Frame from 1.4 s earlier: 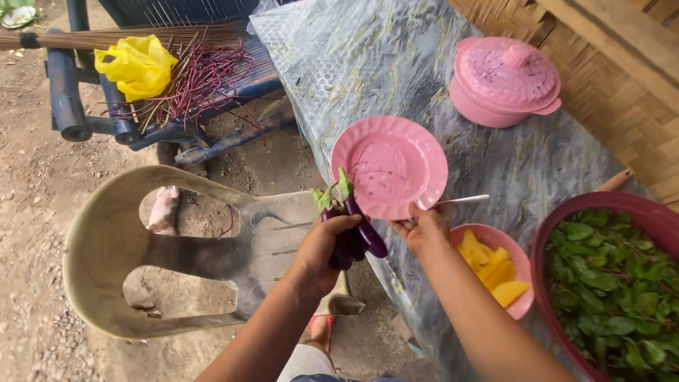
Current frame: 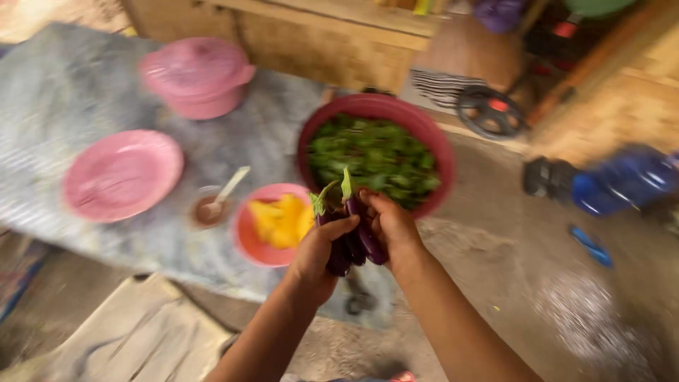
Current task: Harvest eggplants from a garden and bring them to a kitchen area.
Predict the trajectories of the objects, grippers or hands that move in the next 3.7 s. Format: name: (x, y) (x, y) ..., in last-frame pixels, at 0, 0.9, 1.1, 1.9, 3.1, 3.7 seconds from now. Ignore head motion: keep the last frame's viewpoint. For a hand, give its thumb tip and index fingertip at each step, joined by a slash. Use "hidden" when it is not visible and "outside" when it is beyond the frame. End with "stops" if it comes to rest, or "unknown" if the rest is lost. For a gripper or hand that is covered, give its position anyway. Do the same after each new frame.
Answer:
bunch of purple eggplants: (349, 233) outside outside outside outside outside
left hand: (354, 220)/(357, 225) outside outside outside outside outside
right hand: (365, 192)/(353, 194) outside outside outside outside outside

